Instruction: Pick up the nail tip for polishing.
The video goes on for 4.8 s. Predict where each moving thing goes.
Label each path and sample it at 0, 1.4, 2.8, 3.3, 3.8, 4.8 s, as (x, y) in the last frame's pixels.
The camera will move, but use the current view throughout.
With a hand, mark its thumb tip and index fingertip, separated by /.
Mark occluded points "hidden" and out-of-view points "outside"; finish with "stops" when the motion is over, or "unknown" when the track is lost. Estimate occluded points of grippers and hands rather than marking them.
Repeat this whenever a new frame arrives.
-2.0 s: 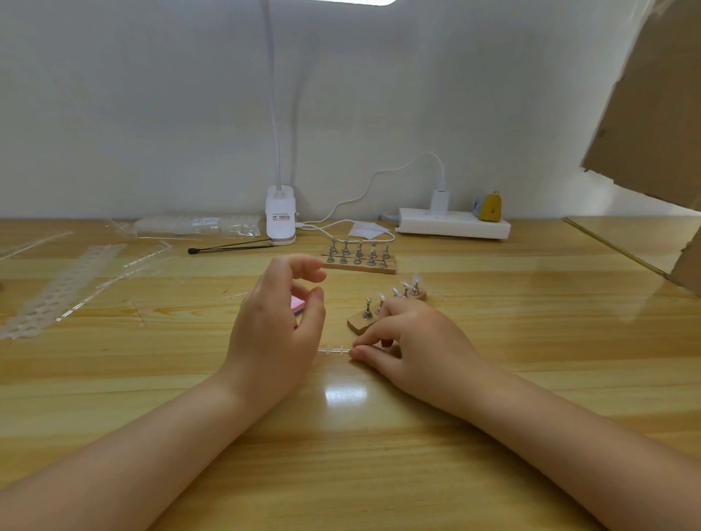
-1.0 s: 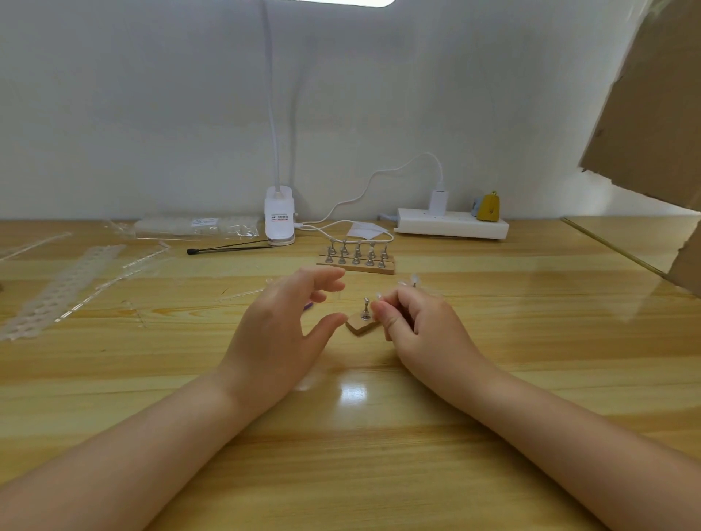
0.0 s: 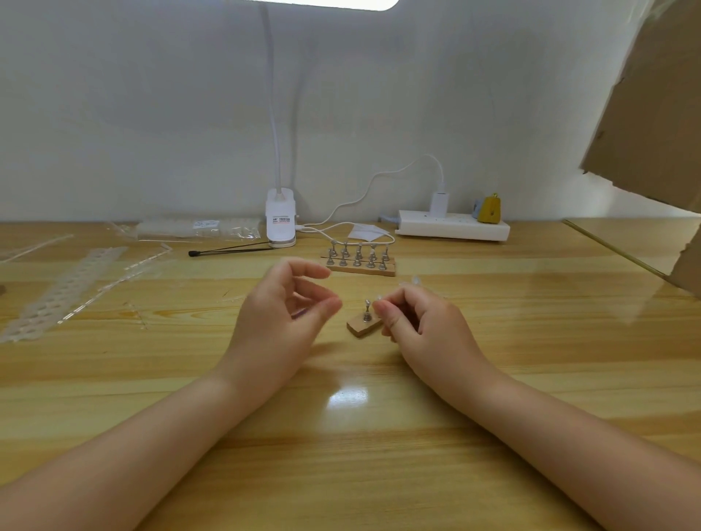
pink and purple nail buffer: (299, 312) hidden (307, 303) (307, 302) (360, 300) (357, 306)
clear nail tip: (375, 302) (356, 314) (365, 313) (366, 310) stops
left hand: (337, 301)/(326, 273) (354, 325)/(351, 297) (324, 306)/(317, 268) (317, 290)/(301, 241) (361, 308)/(362, 264) (356, 312)/(363, 273)
right hand: (375, 304)/(373, 316) (360, 314)/(353, 327) (362, 318)/(361, 317) (366, 312)/(365, 314) stops

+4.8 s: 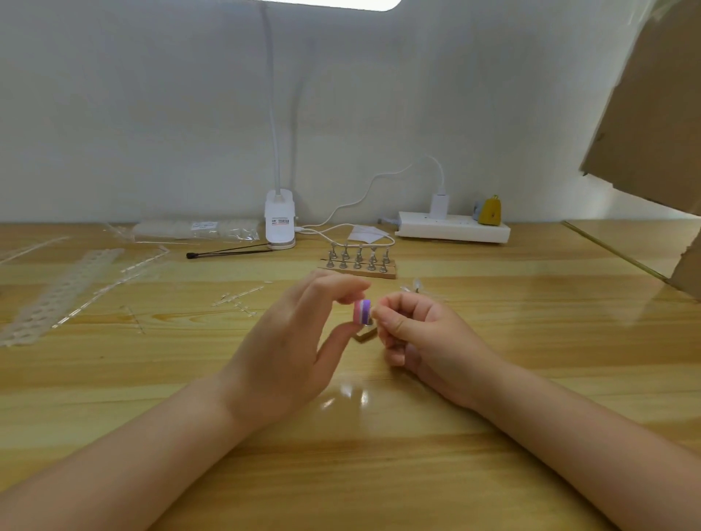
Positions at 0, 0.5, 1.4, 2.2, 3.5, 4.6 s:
pink and purple nail buffer: (360, 312) (363, 315) (368, 320) (343, 310) (332, 296) (321, 326)
left hand: (358, 316)/(366, 277) (365, 319)/(370, 287) (363, 323)/(371, 292) (347, 320)/(358, 283) (331, 305)/(342, 277) (367, 330)/(364, 280)
right hand: (371, 315)/(369, 318) (365, 317)/(360, 322) (367, 319)/(365, 327) (370, 322)/(370, 327) (372, 320)/(368, 326) (365, 318)/(364, 335)

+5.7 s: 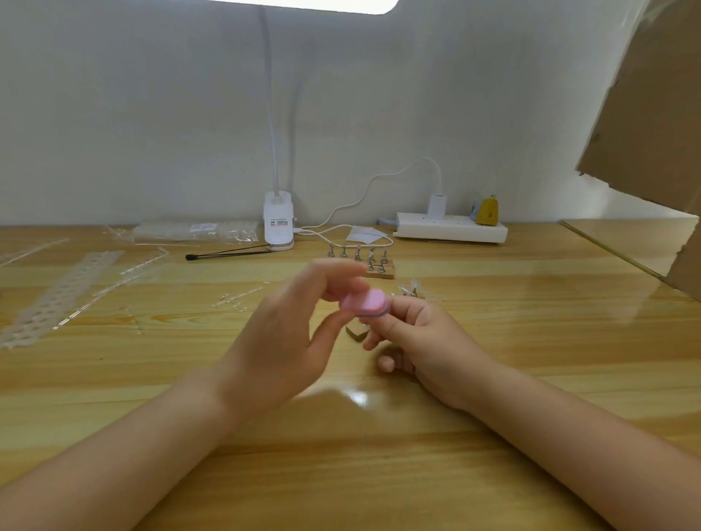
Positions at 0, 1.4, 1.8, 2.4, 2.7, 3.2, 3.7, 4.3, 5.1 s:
pink and purple nail buffer: (365, 303) (316, 315) stops
clear nail tip: hidden (371, 316) (363, 316) (357, 319) (362, 310) (357, 311) (359, 313) stops
left hand: (354, 307)/(360, 266) (350, 317)/(340, 287) (352, 320)/(342, 293) (356, 320)/(347, 291) (363, 316)/(350, 294) (361, 318)/(347, 296) (369, 321)/(354, 289) (359, 317)/(336, 289) (320, 286)/(321, 276)
right hand: (360, 313)/(353, 322) (372, 316)/(378, 330) (364, 311)/(367, 317) (357, 319)/(359, 324) (363, 316)/(357, 313) (359, 321)/(353, 313) (364, 321)/(361, 316) (366, 327)/(362, 325) (360, 322)/(364, 332)

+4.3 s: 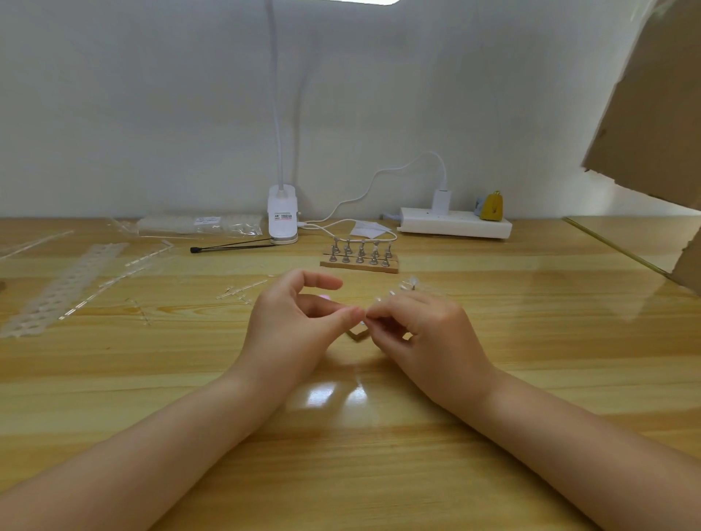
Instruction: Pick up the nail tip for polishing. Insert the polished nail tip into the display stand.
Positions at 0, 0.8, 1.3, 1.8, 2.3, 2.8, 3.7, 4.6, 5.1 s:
wooden five-peg stand with nail tips: (379, 314) (379, 314) (387, 312) (382, 331) (393, 287) (505, 213) (666, 244) hidden hidden
clear nail tip: (364, 313) (366, 310) (366, 310) (346, 319) (352, 273) (469, 209) hidden hidden hidden
small metal nail holder peg: (366, 314) (365, 319) (365, 320) (346, 329) (355, 284) (470, 218) hidden hidden hidden
left hand: (365, 309)/(342, 281) (326, 278)/(328, 268) (329, 290)/(332, 272) (326, 291)/(331, 272) (312, 284)/(319, 265) (400, 272)/(369, 297) (467, 302)/(427, 312) (467, 289)/(428, 306) (400, 283)/(376, 297)
right hand: (372, 319)/(368, 317) (366, 315)/(369, 325) (422, 307)/(417, 291) (415, 331)/(413, 310) (424, 302)/(432, 295) (514, 240)/(533, 248) (650, 261)/(672, 279) (612, 274)/(642, 268) (420, 275)/(416, 273)

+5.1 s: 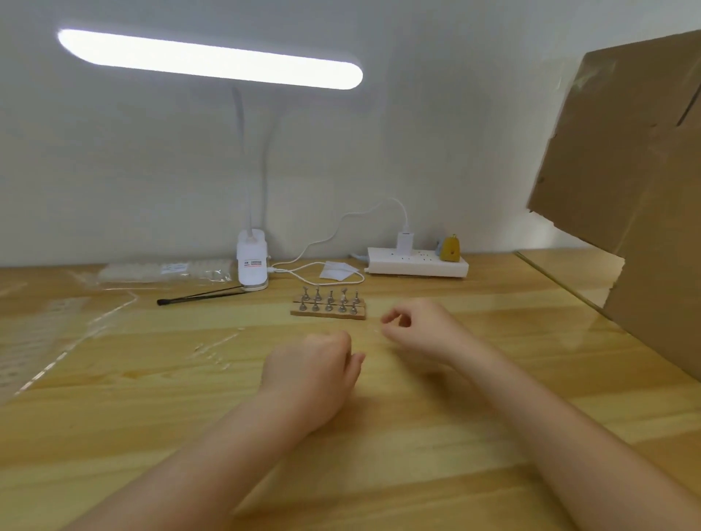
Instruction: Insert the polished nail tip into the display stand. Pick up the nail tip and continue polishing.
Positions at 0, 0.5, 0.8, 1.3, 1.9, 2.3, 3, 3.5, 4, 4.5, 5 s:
wooden five-peg stand: (329, 313) (327, 313) (325, 317) (335, 352) (320, 363) stops
plastic sprue of clear nail tips: hidden hidden hidden hidden hidden hidden (115, 297) (153, 276) (276, 312) (271, 315) (257, 334)
clear nail tip: hidden hidden hidden hidden hidden hidden hidden hidden (298, 301) (297, 314) (295, 319)
left hand: (365, 339)/(343, 353) (275, 335)/(261, 364) (279, 331)/(265, 346) (80, 322)/(67, 315) (68, 324)/(69, 340) (46, 334)/(32, 327) (112, 306)/(97, 289) (141, 271)/(133, 263) (269, 302)/(272, 290) (294, 325)/(272, 292) (286, 309)/(281, 321)
right hand: (384, 323)/(381, 320) (352, 318)/(357, 311) (354, 316)/(356, 316) (367, 347)/(366, 341) (356, 363)/(354, 349) (361, 369)/(357, 350) (357, 383)/(363, 354) (359, 382)/(363, 353) (296, 296)/(292, 307) (294, 307)/(291, 314) (290, 329)/(296, 338)

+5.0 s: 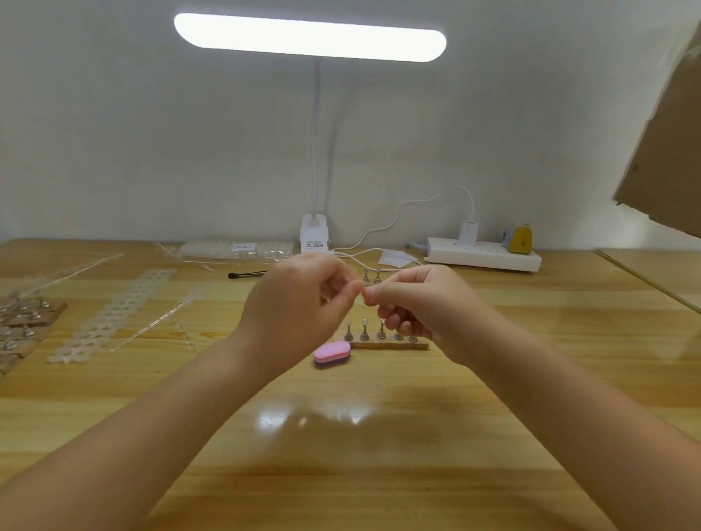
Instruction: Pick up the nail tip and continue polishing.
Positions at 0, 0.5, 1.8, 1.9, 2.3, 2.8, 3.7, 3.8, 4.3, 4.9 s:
pink and purple nail buffer: (332, 353) (332, 353) (386, 319) (412, 336) (391, 329) (409, 331) (390, 323) (410, 329) (386, 328) (385, 326)
plastic sprue of clear nail tips: (334, 291) hidden (293, 333) stops
clear nail tip: (365, 288) (399, 337) (404, 327) stops
left hand: (357, 277)/(351, 288) (326, 296)/(317, 307) (388, 321)/(389, 287) (408, 333)/(411, 297) (392, 331)/(396, 298) (401, 332)/(404, 304) (387, 323)/(393, 292) (398, 330)/(406, 300) (392, 329)/(389, 297) (380, 325)/(392, 299)
right hand: (360, 297)/(365, 307) (393, 337)/(398, 342) (404, 326)/(398, 328) (400, 329)/(395, 329) (402, 325)/(401, 331) (402, 326)/(402, 331) (404, 326)/(403, 332) (403, 327)/(401, 327) (405, 322)/(401, 329) (401, 333)/(403, 342)

